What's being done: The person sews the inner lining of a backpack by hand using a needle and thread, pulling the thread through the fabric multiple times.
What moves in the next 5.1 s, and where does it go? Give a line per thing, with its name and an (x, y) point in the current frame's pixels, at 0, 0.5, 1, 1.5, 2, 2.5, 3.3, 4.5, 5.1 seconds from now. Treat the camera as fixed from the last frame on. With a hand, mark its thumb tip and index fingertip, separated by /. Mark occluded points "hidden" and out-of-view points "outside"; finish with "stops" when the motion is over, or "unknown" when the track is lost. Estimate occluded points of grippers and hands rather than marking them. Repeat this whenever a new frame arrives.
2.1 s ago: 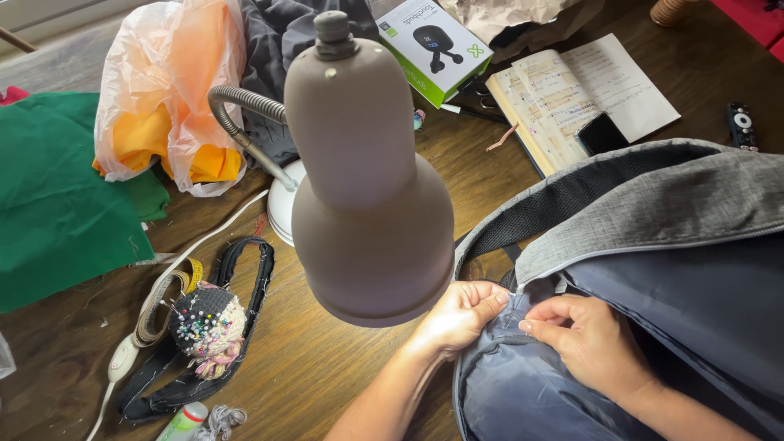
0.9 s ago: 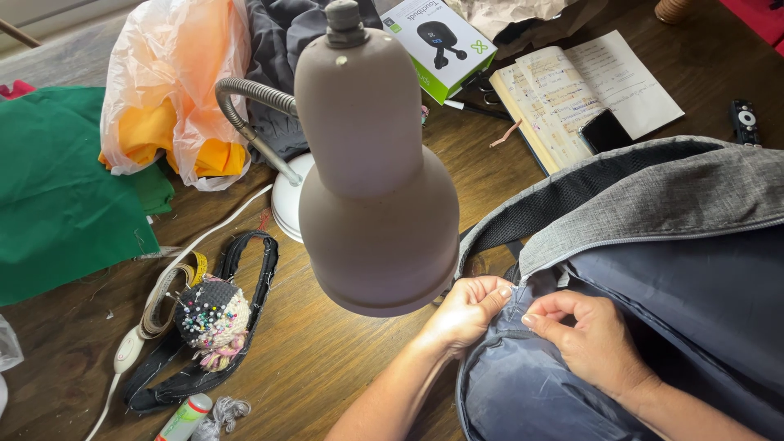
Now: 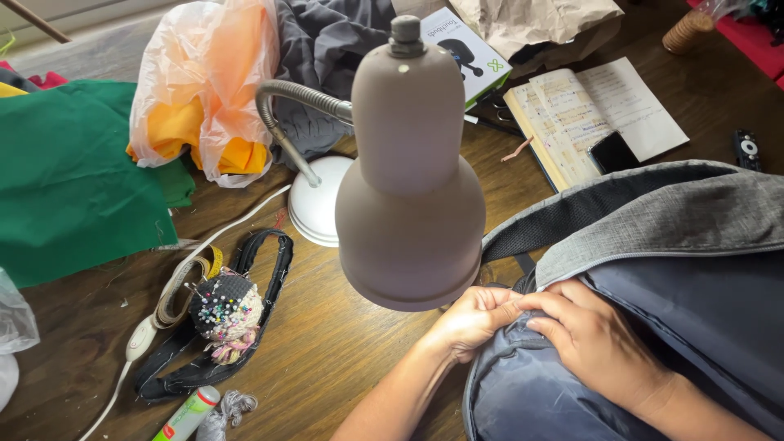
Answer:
sewing needle with light thread: (519, 305) (520, 302) (520, 303) (525, 304) (544, 306) (574, 327) (543, 327) (541, 321) (538, 319)
right hand: (531, 323)/(519, 302) (528, 306)/(532, 305) (525, 311)/(525, 308) (530, 304)/(532, 310) (577, 312)/(565, 305) (589, 322)/(581, 327) (553, 334)/(549, 338) (551, 332)/(549, 332) (540, 330)/(555, 329)

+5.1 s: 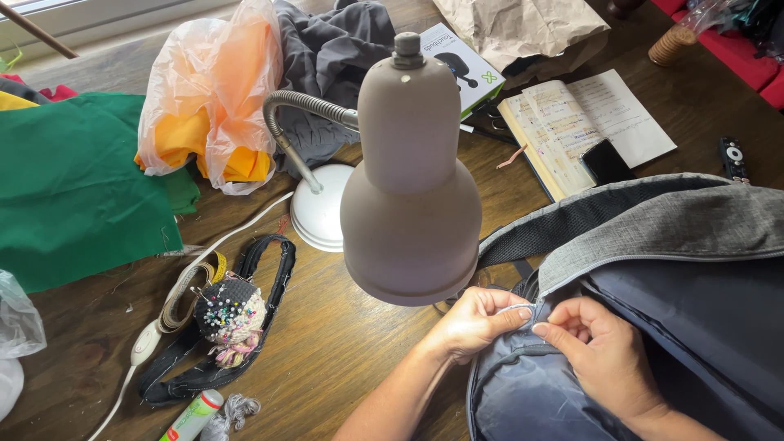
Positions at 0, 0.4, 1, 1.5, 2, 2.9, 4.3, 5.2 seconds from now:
gray backpack with navy lining: (654, 306) (655, 309) (656, 310) (661, 314) (663, 316) (686, 331) (663, 318) (659, 317)
sewing needle with light thread: (535, 318) (538, 323) (523, 314) (527, 316) (547, 319) (556, 383) (569, 323) (545, 341)
left hand: (531, 315)/(536, 318) (529, 321)/(536, 317) (529, 323)/(535, 317) (534, 328)/(537, 321) (533, 328)/(539, 320) (552, 341)/(567, 277) (533, 284)/(536, 292) (534, 286)/(528, 316)
right hand: (538, 329)/(553, 329) (551, 340)/(562, 334) (528, 328)/(526, 304) (539, 316)/(536, 314) (566, 321)/(556, 316) (567, 390)/(558, 383) (583, 334)/(573, 322) (558, 346)/(556, 347)

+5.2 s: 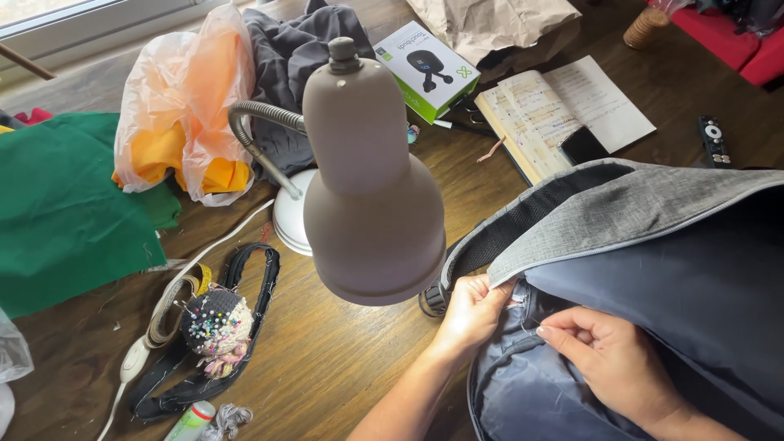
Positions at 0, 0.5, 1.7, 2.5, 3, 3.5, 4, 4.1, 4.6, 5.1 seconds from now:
sewing needle with light thread: (530, 328) (530, 327) (527, 325) (529, 323) (530, 326) (529, 324) (533, 325) (537, 329) (535, 320) (533, 311)
right hand: (543, 333)/(542, 334) (541, 332)/(538, 333) (535, 329)/(532, 331) (539, 328)/(537, 329) (541, 332)/(538, 334) (538, 327)/(535, 331) (540, 337)/(541, 329) (546, 339)/(547, 331) (549, 332)/(522, 308) (542, 319)/(539, 326)

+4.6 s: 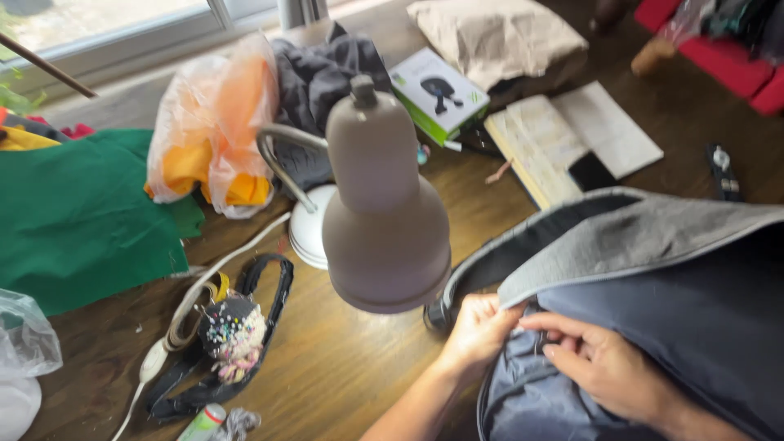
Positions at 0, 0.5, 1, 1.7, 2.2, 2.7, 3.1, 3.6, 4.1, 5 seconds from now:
gray backpack with navy lining: (644, 318) (643, 324) (661, 339) (663, 344) (669, 342) (659, 332) (660, 334) (660, 334) (663, 333) (654, 332)
sewing needle with light thread: (537, 341) (534, 331) (538, 334) (540, 342) (602, 402) (559, 367) (546, 359) (542, 358) (546, 363) (555, 369)
left hand: (525, 303)/(500, 329) (526, 301)/(510, 334) (530, 306)/(521, 337) (530, 309)/(515, 341) (533, 309)/(522, 335) (528, 310)/(522, 334) (528, 312)/(523, 334) (529, 313)/(525, 333) (536, 316)/(543, 325) (542, 325)/(544, 342)
right hand: (550, 353)/(524, 328) (544, 339)/(541, 346) (544, 346)/(550, 325) (560, 347)/(555, 341) (628, 388)/(628, 403) (569, 374)/(563, 383) (558, 367)/(551, 369) (552, 368)/(545, 364) (556, 373)/(549, 375) (572, 382)/(560, 378)

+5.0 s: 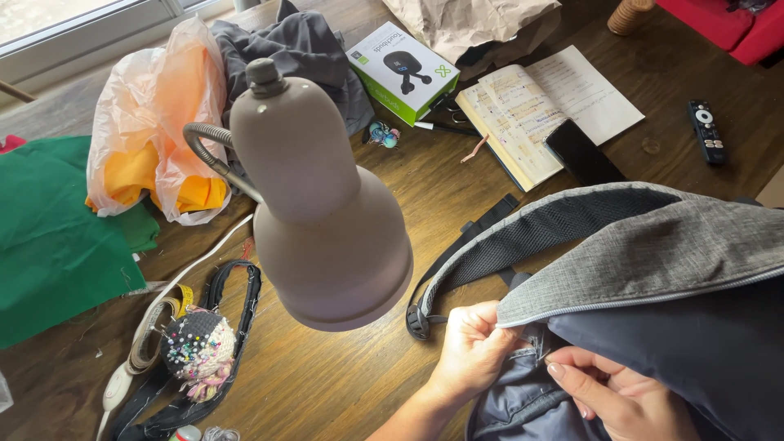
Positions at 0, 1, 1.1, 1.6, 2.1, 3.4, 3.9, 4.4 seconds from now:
gray backpack with navy lining: (642, 316) (640, 313) (641, 314) (643, 315) (652, 319) (652, 314) (657, 317) (660, 320)
sewing needle with light thread: (541, 358) (541, 357) (542, 357) (531, 342) (532, 338) (553, 360) stops
left hand: (523, 317)/(527, 334) (520, 315)/(525, 331) (520, 319)/(524, 332) (525, 320)/(509, 318) (527, 316)/(524, 342) (515, 313)/(516, 352) (520, 314)/(506, 354) (517, 385)/(517, 363)
right hand: (559, 370)/(547, 366) (551, 370)/(551, 365) (549, 369)/(555, 360) (543, 372)/(532, 343) (543, 346)/(545, 340) (569, 358)/(571, 383) (562, 368)/(557, 370) (559, 368)/(556, 379)

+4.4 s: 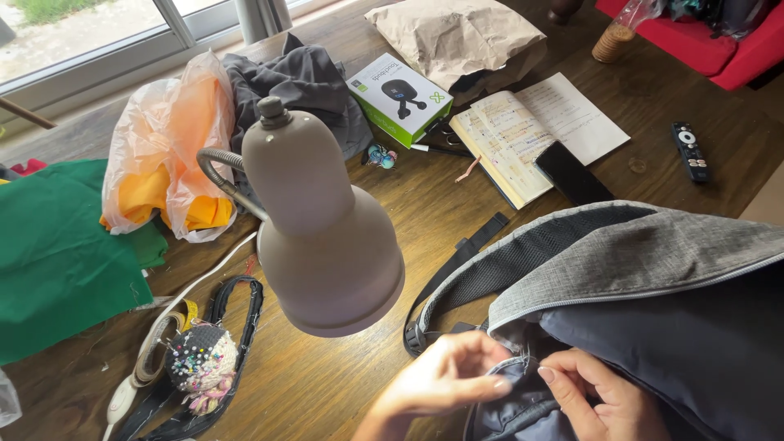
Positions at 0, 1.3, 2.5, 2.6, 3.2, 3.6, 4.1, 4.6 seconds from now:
gray backpack with navy lining: (637, 325) (639, 362) (647, 372) (648, 369) (632, 370) (631, 371) (627, 371) (633, 378)
left hand: (506, 390)/(506, 369) (503, 399)/(473, 390) (509, 400)/(494, 394) (513, 399)/(494, 395) (514, 392)/(505, 386) (514, 394)/(499, 397) (514, 376)/(500, 393) (507, 364)/(469, 397)
right hand: (547, 374)/(544, 385) (513, 379)/(511, 365) (523, 391)/(517, 378) (532, 396)/(526, 374) (528, 386)/(501, 376) (502, 392)/(471, 379) (497, 341)/(497, 361) (528, 407)/(497, 389)

